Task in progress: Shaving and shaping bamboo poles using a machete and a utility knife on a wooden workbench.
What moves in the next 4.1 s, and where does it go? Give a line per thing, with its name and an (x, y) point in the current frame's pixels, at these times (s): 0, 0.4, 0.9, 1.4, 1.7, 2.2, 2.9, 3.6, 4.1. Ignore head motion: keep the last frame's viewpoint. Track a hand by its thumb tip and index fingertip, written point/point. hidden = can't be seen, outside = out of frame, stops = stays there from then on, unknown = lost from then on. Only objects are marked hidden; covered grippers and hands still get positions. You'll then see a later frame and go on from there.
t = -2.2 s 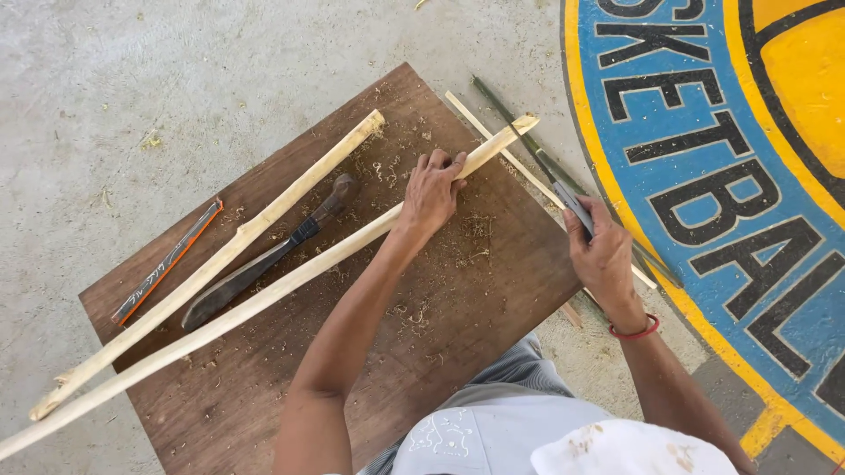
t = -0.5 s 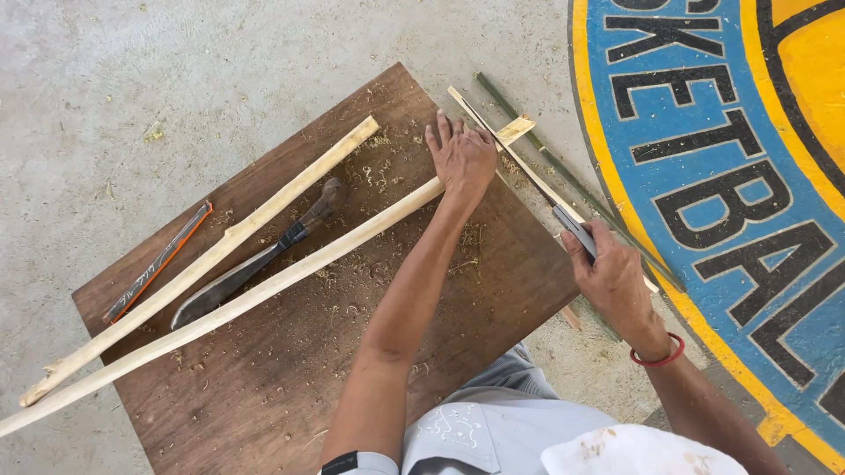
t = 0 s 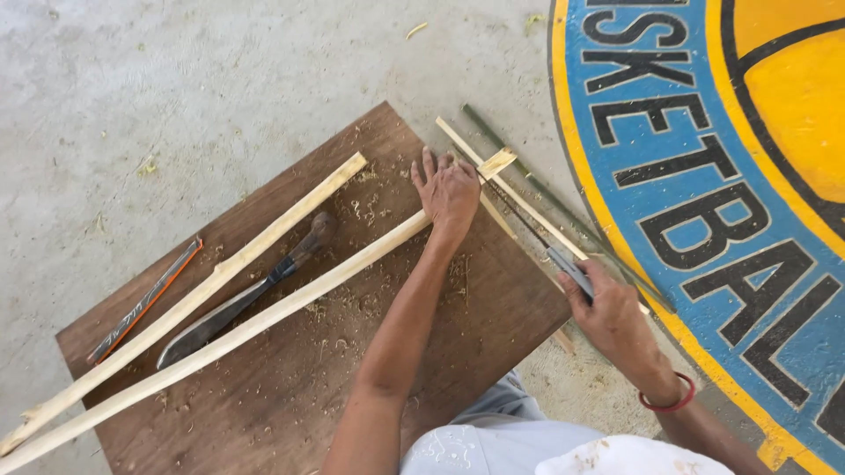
thin hand saw with grey handle: (539, 237) (520, 212) (494, 185) (508, 200) (528, 220) (495, 185) (511, 200) (540, 224) (497, 188)
left hand: (463, 159)/(461, 169) (464, 163)/(460, 177) (463, 163)/(463, 184) (463, 162)/(464, 189) stops
right hand: (565, 278)/(575, 277) (542, 251)/(554, 249) (519, 220)/(531, 221) (535, 235)/(547, 238) (551, 253)/(564, 251) (518, 219)/(534, 226) (533, 233)/(544, 231) (567, 261)/(581, 266) (517, 220)/(533, 224)

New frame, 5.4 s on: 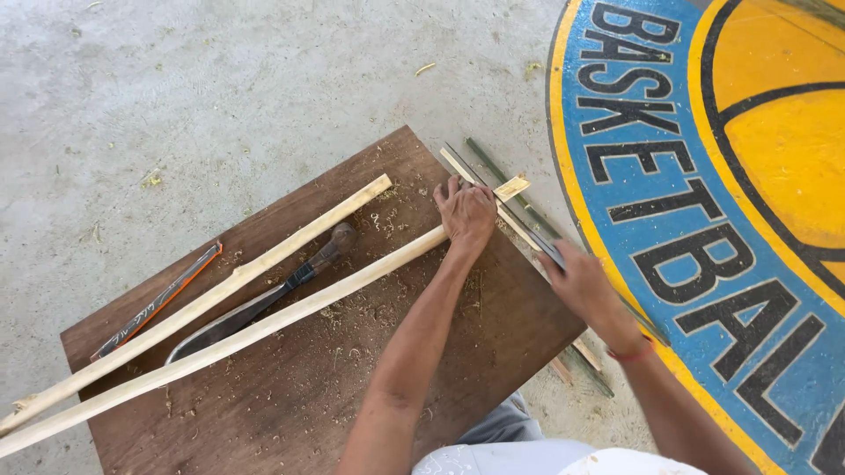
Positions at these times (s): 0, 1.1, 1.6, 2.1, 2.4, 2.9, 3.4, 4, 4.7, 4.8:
long pale wooden stick: (264, 327) (263, 322) (267, 322) (265, 323) (264, 324) (265, 323) (266, 317) (266, 318) (267, 313) (268, 309)
thin hand saw with grey handle: (518, 222) (509, 206) (544, 233) (584, 259) (521, 213) (522, 213) (570, 248) (571, 265) (540, 234) (497, 181)
right hand: (539, 255)/(553, 254) (530, 239)/(545, 244) (565, 268)/(577, 269) (611, 301)/(625, 309) (547, 249)/(558, 245) (544, 248)/(559, 250) (595, 291)/(609, 295) (598, 312)/(610, 307) (563, 277)/(578, 282) (523, 224)/(539, 228)

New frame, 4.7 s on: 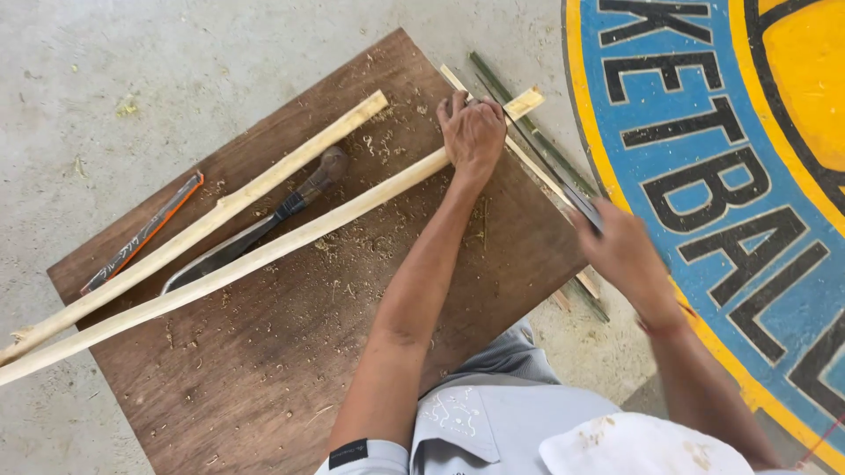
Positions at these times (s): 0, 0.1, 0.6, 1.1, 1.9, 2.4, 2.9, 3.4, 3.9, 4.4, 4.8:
thin hand saw with grey handle: (549, 169) (504, 109) (546, 164) (585, 210) (513, 122) (559, 178) (584, 208) (549, 170) (511, 130) (531, 152) (583, 222)
left hand: (487, 98)/(489, 133) (488, 97)/(488, 131) (487, 98)/(487, 133) (494, 98)/(493, 133) (494, 105)/(491, 135) (494, 103)/(492, 137) (492, 105)/(493, 139) (497, 108)/(495, 138) (497, 115)/(493, 138) (499, 115)/(498, 151) (495, 113)/(496, 148)
right hand: (571, 214)/(587, 220) (531, 158)/(548, 163) (568, 205)/(583, 211) (603, 249)/(611, 247) (534, 159)/(546, 164) (580, 223)/(587, 218) (602, 252)/(613, 258) (567, 211)/(582, 215) (527, 165)/(538, 169) (544, 184)/(558, 191) (604, 265)/(610, 259)

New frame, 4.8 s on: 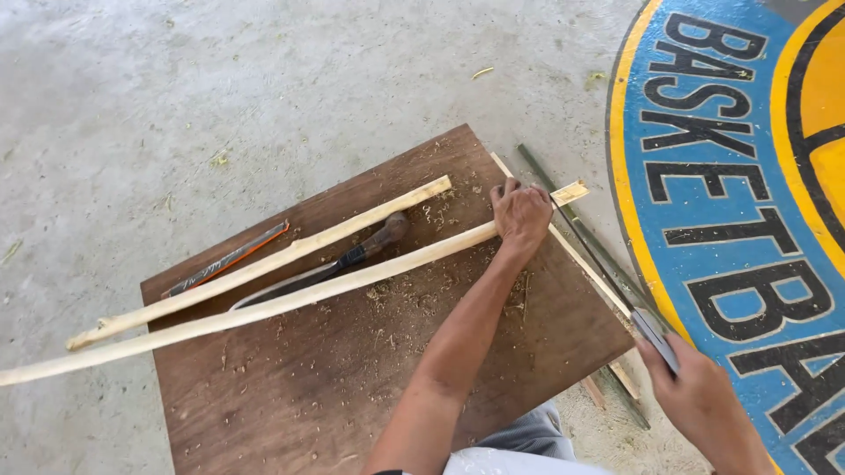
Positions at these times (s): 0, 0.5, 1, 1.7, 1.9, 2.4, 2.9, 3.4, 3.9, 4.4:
long pale wooden stick: (310, 294) (312, 283) (318, 279) (315, 282) (317, 280) (314, 286) (318, 274) (312, 281) stops
thin hand saw with grey handle: (618, 293) (584, 240) (564, 198) (566, 212) (614, 278) (615, 267) (573, 218) (571, 222) (609, 275) (590, 247)
right hand: (637, 339)/(643, 334) (601, 276)/(612, 285) (578, 237)/(589, 244) (583, 248)/(598, 257) (637, 324)/(649, 327) (638, 311)/(656, 324) (587, 254)/(603, 265) (583, 250)/(600, 258) (631, 323)/(644, 327) (608, 286)/(619, 299)

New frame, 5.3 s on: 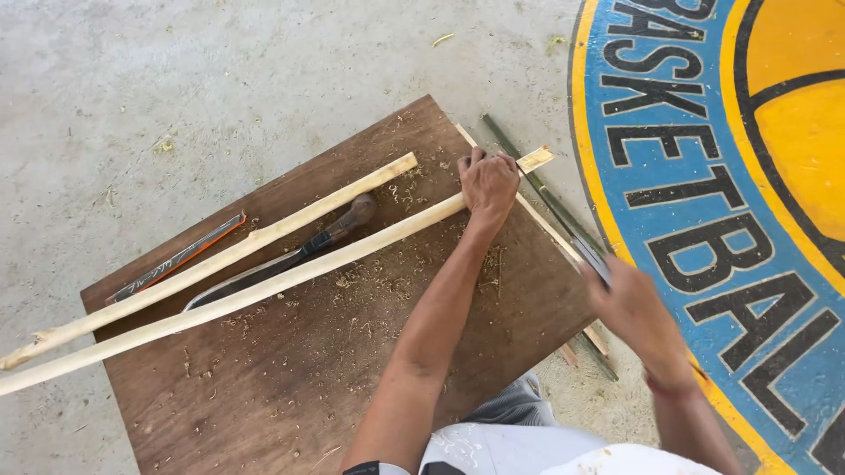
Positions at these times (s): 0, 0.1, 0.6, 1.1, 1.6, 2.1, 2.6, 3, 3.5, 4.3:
long pale wooden stick: (279, 282) (279, 280) (282, 282) (286, 266) (278, 273) (277, 269) (287, 271) (282, 274) (286, 276) (288, 269)
thin hand saw with grey handle: (562, 226) (533, 185) (583, 251) (559, 218) (528, 173) (520, 162) (569, 234) (549, 206) (537, 176) (538, 179)
left hand: (504, 151)/(502, 182) (505, 150)/(502, 183) (505, 149)/(504, 179) (508, 152)/(505, 179) (506, 150)/(503, 176) (510, 150)/(504, 175) (510, 144)/(508, 175) (505, 142)/(503, 170) (509, 147)/(505, 166) (513, 178)/(500, 155)
right hand: (584, 267)/(599, 282) (547, 220)/(563, 231) (602, 290)/(610, 283) (577, 258)/(587, 264) (540, 205)/(558, 215) (535, 196)/(551, 205) (589, 274)/(606, 289) (571, 246)/(590, 256) (549, 209)/(566, 216) (548, 210)/(566, 220)

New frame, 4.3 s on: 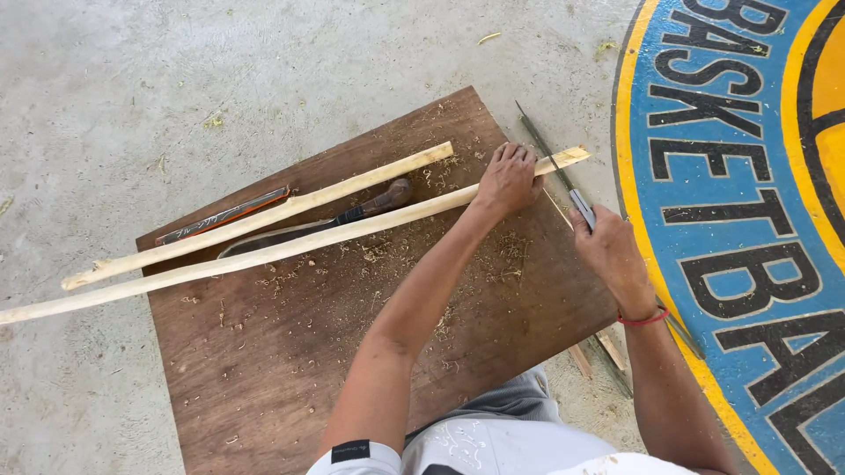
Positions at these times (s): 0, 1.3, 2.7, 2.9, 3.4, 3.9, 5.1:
thin hand saw with grey handle: (565, 179) (580, 202) (554, 154) (585, 203) (558, 159) (562, 173) (574, 200)
right hand: (571, 212)/(589, 224) (595, 234)/(596, 233) (566, 185)/(571, 185) (602, 236)/(605, 224) (572, 184)/(579, 187) (575, 200)/(580, 199) (588, 231)/(591, 227)

